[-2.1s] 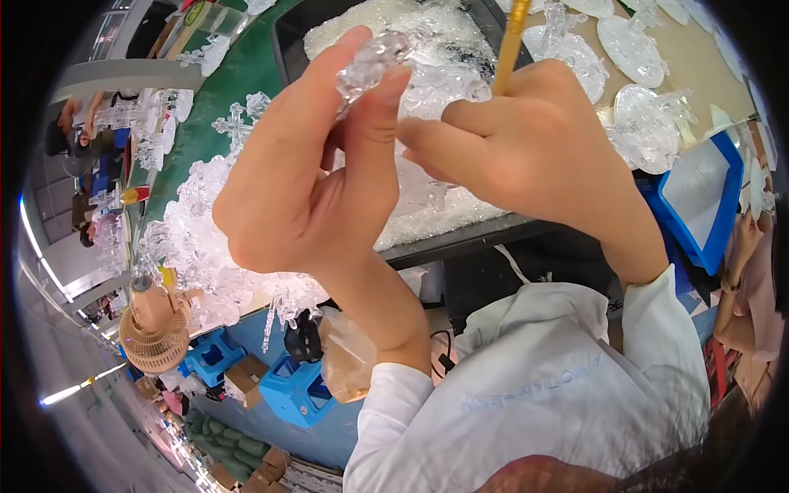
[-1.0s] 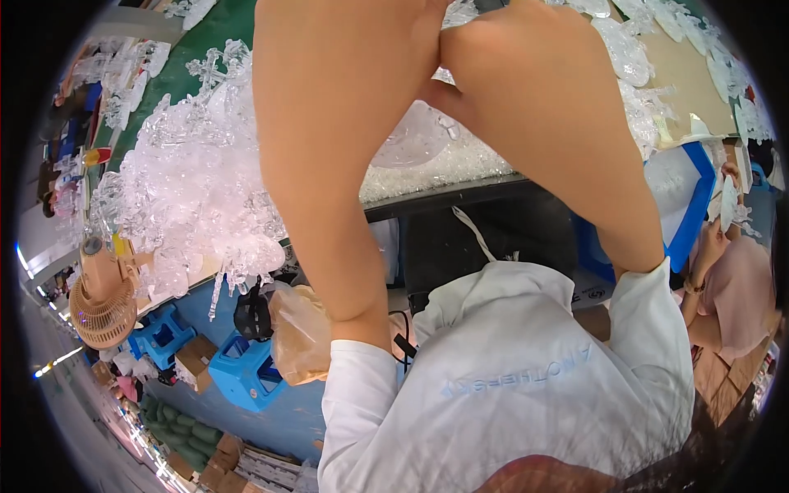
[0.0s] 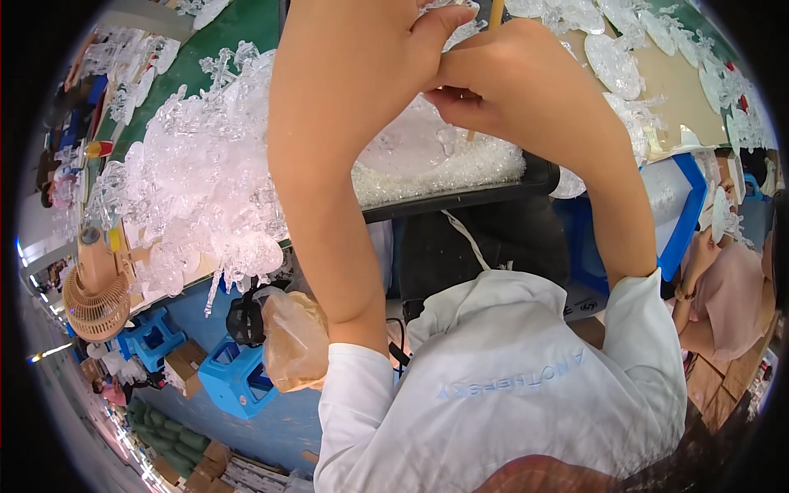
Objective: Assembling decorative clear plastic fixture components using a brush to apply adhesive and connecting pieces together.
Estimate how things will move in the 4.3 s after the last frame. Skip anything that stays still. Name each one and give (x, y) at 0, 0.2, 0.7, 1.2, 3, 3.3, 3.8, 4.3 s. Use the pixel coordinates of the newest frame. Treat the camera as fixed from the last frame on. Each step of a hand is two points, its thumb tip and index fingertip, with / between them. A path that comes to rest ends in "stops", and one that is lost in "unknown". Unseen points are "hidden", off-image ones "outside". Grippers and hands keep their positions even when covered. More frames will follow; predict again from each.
clear plastic cross ornament with round base: (413, 129) (414, 126) (413, 129) (403, 55) (430, 46) (432, 45) (433, 52) (429, 51)
wooden brush with gold ferrule: (492, 31) (502, 31) (486, 36) (562, 85) (534, 84) (535, 84) (537, 90) (520, 97)
left hand: (463, 10)/(432, 11) (450, 10)/(429, 0) (446, 10)/outside (353, 3)/outside (399, 55)/(331, 8) (436, 34)/(306, 18) (416, 12)/(313, 19) (430, 42)/(340, 2)
right hand: (445, 94)/(449, 87) (442, 99)/(447, 90) (434, 105)/(436, 94) (500, 92)/(482, 74) (456, 126)/(485, 120) (463, 123)/(482, 109) (477, 133)/(477, 114) (445, 143)/(461, 109)

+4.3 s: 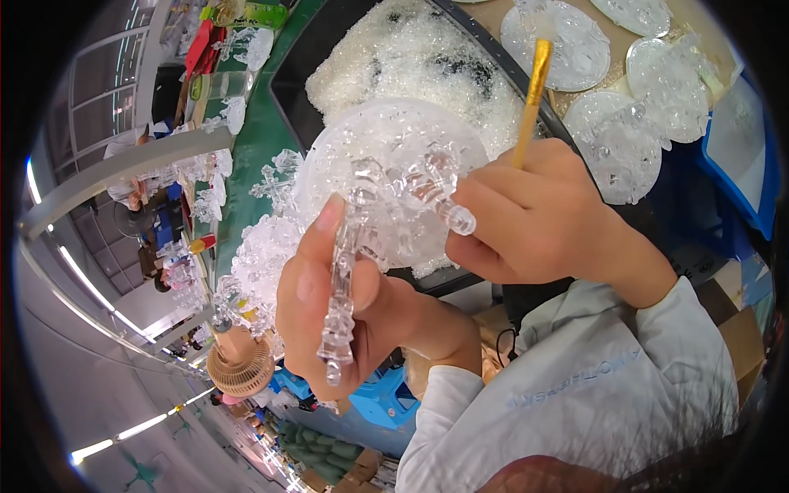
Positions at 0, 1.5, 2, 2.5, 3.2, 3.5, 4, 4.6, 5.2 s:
clear plastic cross ornament with round base: (385, 195) (387, 183) (396, 187) (389, 191) (419, 199) (433, 203) (477, 215) (450, 222) (314, 216)
wooden brush with gold ferrule: (524, 142) (543, 166) (515, 150) (526, 149) (498, 139) hidden hidden hidden (680, 314)
left hand: (343, 275)/(275, 274) (350, 302)/(312, 276) (406, 345)/(309, 332) (354, 342)/(280, 320) (457, 306)/(410, 347) (505, 300)/(501, 354) (544, 328)/(559, 350) (535, 336)/(528, 369) (229, 345)/(241, 318)
right hand: (465, 229)/(461, 200) (455, 223)/(465, 188) (463, 232)/(441, 194) (461, 212)/(442, 180) (461, 246)/(452, 226) (483, 234)/(479, 206) (487, 232)/(458, 207) (477, 236)/(460, 219) (606, 422)/(641, 410)

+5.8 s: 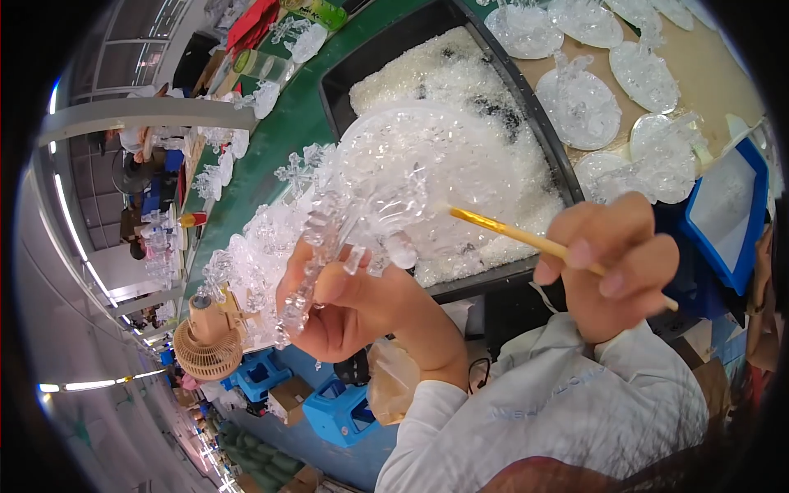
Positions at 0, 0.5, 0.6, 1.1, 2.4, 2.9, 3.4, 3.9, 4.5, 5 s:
clear plastic cross ornament with round base: (401, 197) (411, 202) (409, 203) (417, 210) (458, 208) (456, 206) (452, 208) (443, 203) (432, 202) (424, 204)
wooden brush with gold ferrule: (552, 249) (559, 215) (558, 214) (551, 218) (565, 197) (577, 212) (570, 214) (578, 237) (572, 247) (558, 242)
left hand: (291, 280)/(286, 272) (335, 273)/(305, 267) (352, 274)/(315, 266) (378, 259)/(348, 260) (384, 242)/(345, 244) (367, 249)/(339, 246) (373, 249)/(342, 251) (368, 245)/(334, 238) (331, 239)/(295, 239) (310, 223)/(293, 236)
right hand: (652, 314)/(617, 286) (608, 220)/(621, 193) (612, 222)/(620, 190) (595, 222)/(601, 192) (607, 196)/(614, 177) (618, 227)/(647, 214) (641, 222)/(649, 200) (623, 266)/(641, 246) (571, 269)/(613, 266) (570, 277)/(615, 267)

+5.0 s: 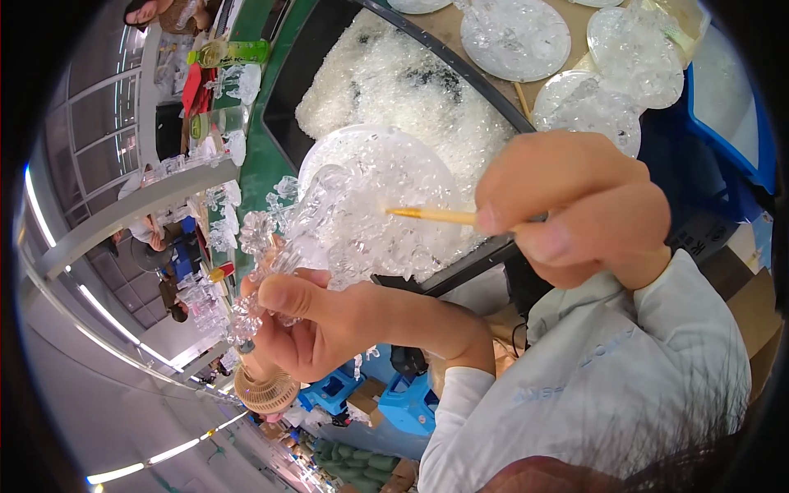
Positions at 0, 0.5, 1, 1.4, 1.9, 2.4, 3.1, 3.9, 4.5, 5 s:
clear plastic cross ornament with round base: (364, 212) (357, 207) (346, 222) (344, 222) (348, 213) (386, 214) (408, 219) (437, 242) (403, 236) (340, 220)
wooden brush with gold ferrule: (499, 222) (474, 261) (435, 233) (434, 228) (460, 209) (456, 247) (493, 212) (490, 225) (590, 227) (441, 307)
left hand: (248, 282)/(257, 285) (277, 348)/(269, 327) (324, 356)/(297, 353) (329, 362)/(297, 362) (302, 322)/(282, 314) (297, 204)/(281, 209) (310, 184)/(291, 198) (337, 166)/(302, 178) (298, 172)/(294, 183) (264, 282)/(256, 279)
right hand: (538, 256)/(580, 243) (470, 253)/(425, 216) (436, 239)/(398, 207) (435, 236)/(400, 197) (445, 222)/(427, 200) (483, 211)/(443, 199) (511, 194)/(507, 181) (481, 212)/(447, 214) (597, 244)/(471, 145) (481, 394)/(461, 315)

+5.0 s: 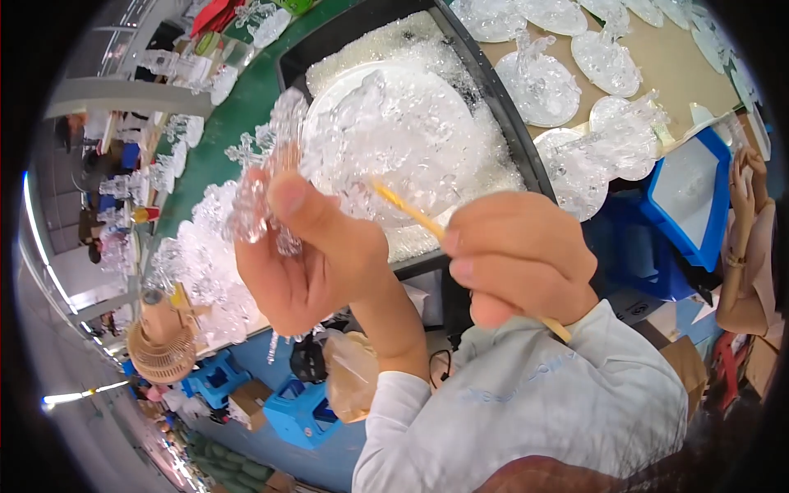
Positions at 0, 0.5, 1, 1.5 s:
clear plastic cross ornament with round base: (376, 148) (359, 151) stops
wooden brush with gold ferrule: (462, 250) (450, 239) (455, 251) (464, 249)
left hand: (268, 174)/(242, 181) (251, 208)/(244, 217) (260, 209)/(254, 215) (261, 233)/(237, 234)
right hand: (491, 345)/(476, 263) (478, 332)/(473, 273) (483, 330)/(473, 272) (500, 334)/(482, 275)

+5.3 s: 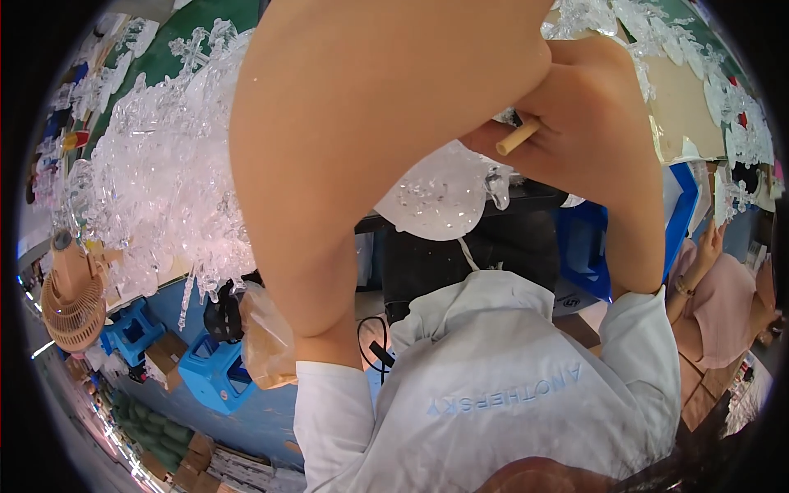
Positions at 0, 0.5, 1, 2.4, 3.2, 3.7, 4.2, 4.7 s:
clear plastic cross ornament with round base: (444, 179) (437, 183) (427, 169) (500, 35) (491, 24) (505, 17) (441, 34) (406, 107)
wooden brush with gold ferrule: (521, 133) (518, 128) (502, 137) (543, 152) (544, 156) (564, 161) (596, 165) (579, 117)
right hand: (478, 122)/(487, 100) (484, 113)/(492, 99) (482, 111)/(473, 94) (462, 150)/(450, 122) (466, 160)/(462, 129) (464, 140)/(497, 116) (509, 140)/(538, 117) (489, 128)/(512, 88)

